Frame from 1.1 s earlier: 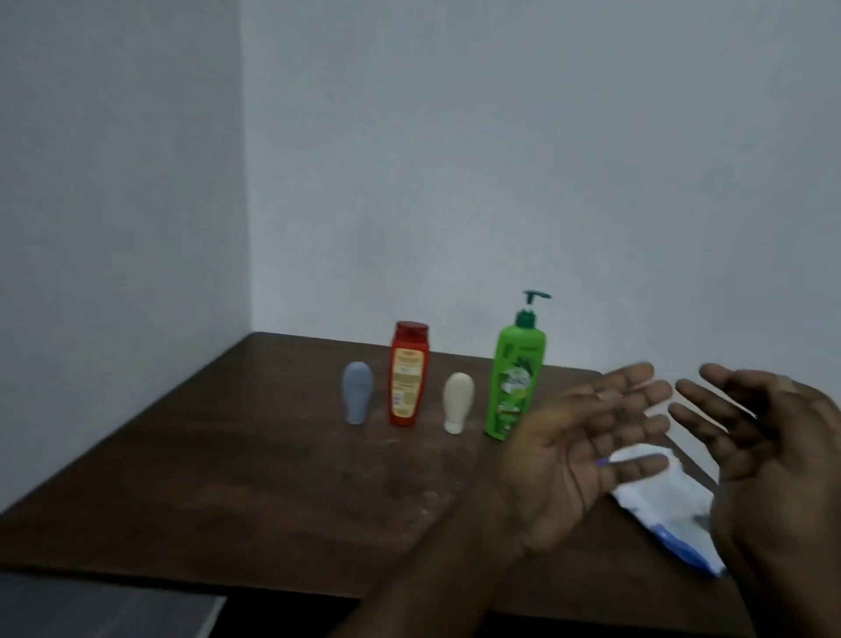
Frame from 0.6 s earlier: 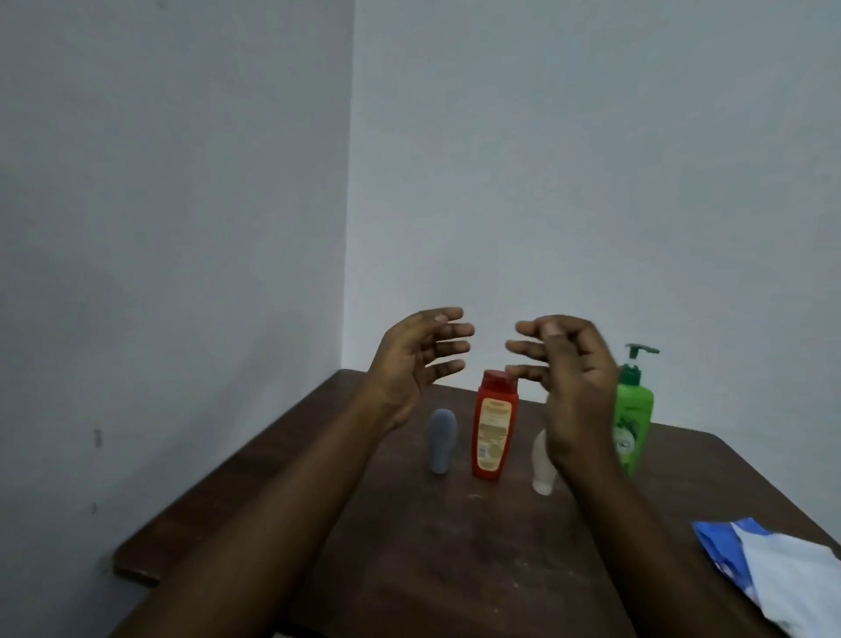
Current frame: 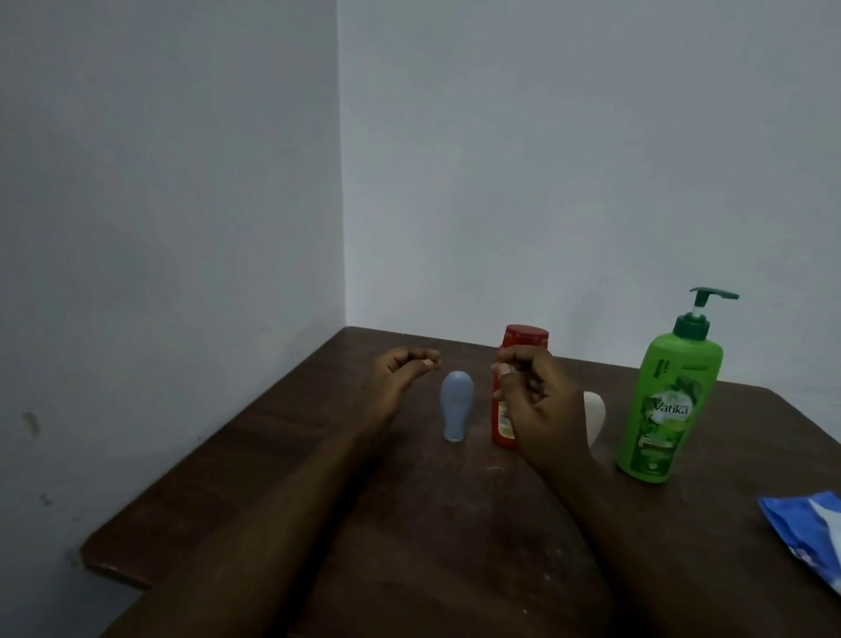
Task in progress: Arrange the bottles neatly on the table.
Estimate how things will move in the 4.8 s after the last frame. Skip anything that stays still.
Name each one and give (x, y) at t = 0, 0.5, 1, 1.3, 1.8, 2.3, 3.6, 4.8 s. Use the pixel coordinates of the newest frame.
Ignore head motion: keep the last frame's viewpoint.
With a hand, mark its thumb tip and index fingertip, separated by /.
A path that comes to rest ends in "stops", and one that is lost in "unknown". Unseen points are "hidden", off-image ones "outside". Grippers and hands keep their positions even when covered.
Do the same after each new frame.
small blue-grey bottle: (456, 404) (455, 405) (436, 399) (436, 399) (438, 399) (438, 400) hidden (438, 398)
red shampoo bottle: (518, 384) (518, 384) (517, 386) (515, 385) (502, 387) stops
small cream bottle: (591, 418) (591, 418) (591, 418) (591, 418) (591, 418) (591, 418) (591, 418) (573, 421)
left hand: (428, 363)/(437, 357) (462, 439)/(455, 393) (437, 433)/(443, 400) (438, 434)/(441, 401) (439, 431)/(442, 395) (438, 433)/(441, 396) (494, 349)/(498, 348) (580, 449)/(557, 412)
right hand: (505, 369)/(501, 360) (533, 362)/(561, 326) (508, 391)/(530, 363) (496, 409)/(512, 384) (486, 428)/(493, 399) (485, 425)/(492, 397) (798, 342)/(837, 336) (640, 466)/(647, 424)

